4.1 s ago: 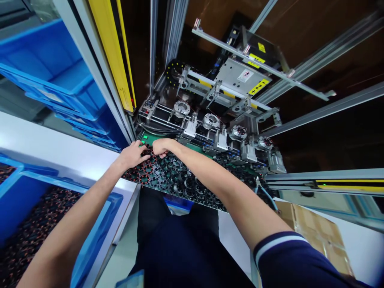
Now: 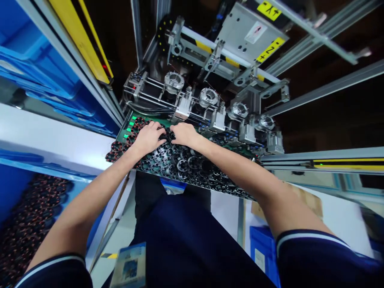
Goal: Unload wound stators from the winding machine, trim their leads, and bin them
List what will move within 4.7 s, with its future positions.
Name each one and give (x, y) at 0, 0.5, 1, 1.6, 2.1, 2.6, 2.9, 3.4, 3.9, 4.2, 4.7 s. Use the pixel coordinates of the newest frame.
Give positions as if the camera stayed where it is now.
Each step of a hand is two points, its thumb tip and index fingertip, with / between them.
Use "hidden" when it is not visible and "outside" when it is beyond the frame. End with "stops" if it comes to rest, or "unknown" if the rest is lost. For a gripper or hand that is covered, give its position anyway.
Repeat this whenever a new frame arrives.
unwound stator with black insulator: (162, 134) (177, 100) (181, 89) (235, 122) (254, 141) (208, 109) (186, 97) (190, 104) (154, 151) (153, 148) (167, 142)
unwound stator with black insulator: (172, 135) (228, 109) (233, 110) (274, 131) (298, 150) (257, 112) (230, 112) (235, 98) (215, 90) (212, 89) (211, 93)
left hand: (165, 140)/(164, 135) (183, 109)/(174, 90) (188, 99)/(181, 88) (239, 125)/(223, 111) (266, 151)/(245, 135) (216, 119)/(206, 98) (192, 101)/(182, 90) (199, 115)/(187, 93) (158, 154)/(149, 144) (158, 154)/(147, 145) (163, 143)/(163, 140)
right hand: (173, 141)/(173, 132) (221, 116)/(223, 103) (224, 116)/(227, 108) (287, 139)/(269, 129) (318, 164)/(270, 133) (258, 119)/(252, 103) (225, 118)/(227, 108) (225, 104)/(233, 88) (210, 98)/(210, 86) (207, 100)/(208, 87) (180, 139)/(168, 121)

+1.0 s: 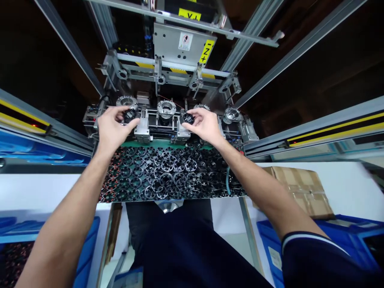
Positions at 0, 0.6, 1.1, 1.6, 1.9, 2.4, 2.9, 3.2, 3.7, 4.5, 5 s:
unwound stator with black insulator: (130, 116) (162, 146) (173, 167) (146, 134) (139, 120) (137, 130) (115, 187) (110, 185) (114, 180) (128, 100) (126, 102)
unwound stator with black insulator: (188, 119) (200, 145) (214, 167) (191, 125) (187, 122) (184, 109) (170, 104) (167, 104) stops
left hand: (141, 123)/(133, 113) (164, 150)/(153, 137) (179, 178)/(175, 156) (155, 143)/(146, 122) (146, 123)/(136, 114) (148, 138)/(136, 118) (119, 189)/(114, 178) (116, 190)/(108, 182) (103, 185)/(119, 174) (111, 209)/(119, 206) (110, 201)/(120, 197)
right hand: (182, 128)/(184, 118) (207, 154)/(203, 141) (221, 185)/(194, 150) (189, 134)/(189, 115) (182, 129)/(185, 118) (176, 118)/(180, 100) (168, 113)/(165, 101) (166, 115)/(164, 103) (116, 178)/(105, 161) (129, 109)/(124, 100) (122, 111)/(124, 102)

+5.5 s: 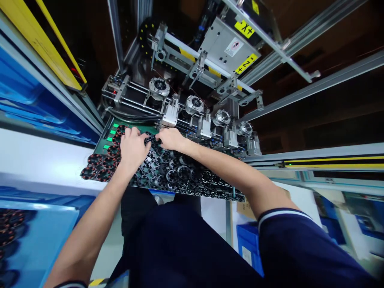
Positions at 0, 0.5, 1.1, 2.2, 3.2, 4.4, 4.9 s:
unwound stator with black insulator: (148, 141) (173, 132) (218, 116) (286, 170) (228, 122) hidden (235, 181)
unwound stator with black insulator: (157, 141) (194, 137) (276, 129) (332, 182) (263, 135) (252, 122) (250, 124)
left hand: (149, 142)/(147, 139) (150, 137)/(146, 137) (227, 129)/(215, 103) (311, 174)/(272, 158) (236, 135)/(225, 117) unknown
right hand: (162, 144)/(157, 142) (158, 140)/(157, 139) (275, 137)/(278, 124) (351, 197)/(321, 177) (258, 141)/(260, 130) (248, 128)/(249, 118) (266, 165)/(257, 144)

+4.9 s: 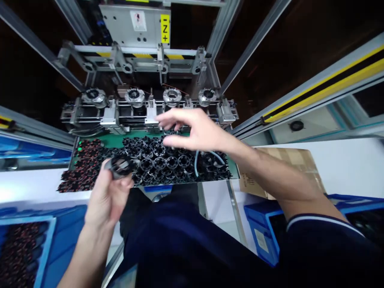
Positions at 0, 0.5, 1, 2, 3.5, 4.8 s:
unwound stator with black insulator: (121, 166) (156, 96) (172, 91) (172, 95) stops
left hand: (107, 170)/(115, 165) (98, 130)/(97, 119) (104, 114)/(87, 92) (107, 104)/(93, 82) unknown
right hand: (167, 139)/(157, 119) (153, 112)/(153, 87) (169, 101)/(170, 89) (180, 110)/(176, 84) (229, 159)/(225, 152) (200, 149)/(201, 148)

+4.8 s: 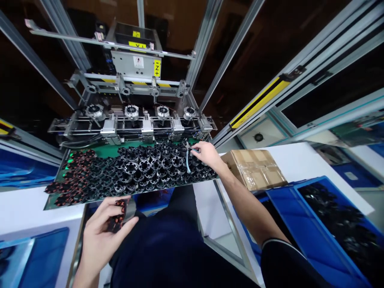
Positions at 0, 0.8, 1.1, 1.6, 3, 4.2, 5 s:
blue-handled wire cutters: (190, 151) (174, 197) (159, 197) (162, 194) (150, 222) (155, 215) (145, 226)
copper-wound stator: (123, 214) (135, 211) (134, 219) (133, 210) hidden outside hidden
left hand: (134, 218)/(125, 218) (147, 216)/(136, 216) (147, 219)/(139, 219) (142, 218)/(134, 218) unknown
right hand: (191, 150)/(191, 150) (158, 204)/(154, 200) (137, 213)/(141, 211) (152, 213)/(160, 214) (147, 229)/(140, 226) (151, 222)/(152, 216) (142, 232)/(143, 229)

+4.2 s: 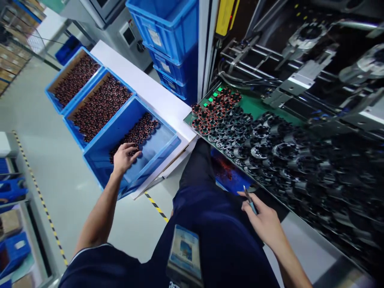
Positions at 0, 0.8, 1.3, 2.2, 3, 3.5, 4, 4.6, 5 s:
blue-handled wire cutters: (250, 202) (235, 197) (248, 209) outside outside (311, 247) (269, 215) (255, 211) (246, 210)
copper-wound stator: hidden hidden (193, 108) (286, 201) (296, 206) (302, 210) (252, 184) (146, 143) hidden
left hand: (140, 151)/(138, 150) (169, 138)/(168, 132) (194, 114)/(195, 112) (293, 220)/(297, 208) unknown
right hand: (242, 201)/(238, 193) (230, 198)/(226, 193) (239, 207)/(236, 201) (326, 229)/(310, 218) (344, 243)/(324, 228) (297, 242)/(291, 232) (263, 217)/(251, 208) (246, 209)/(241, 205) (237, 209)/(232, 204)

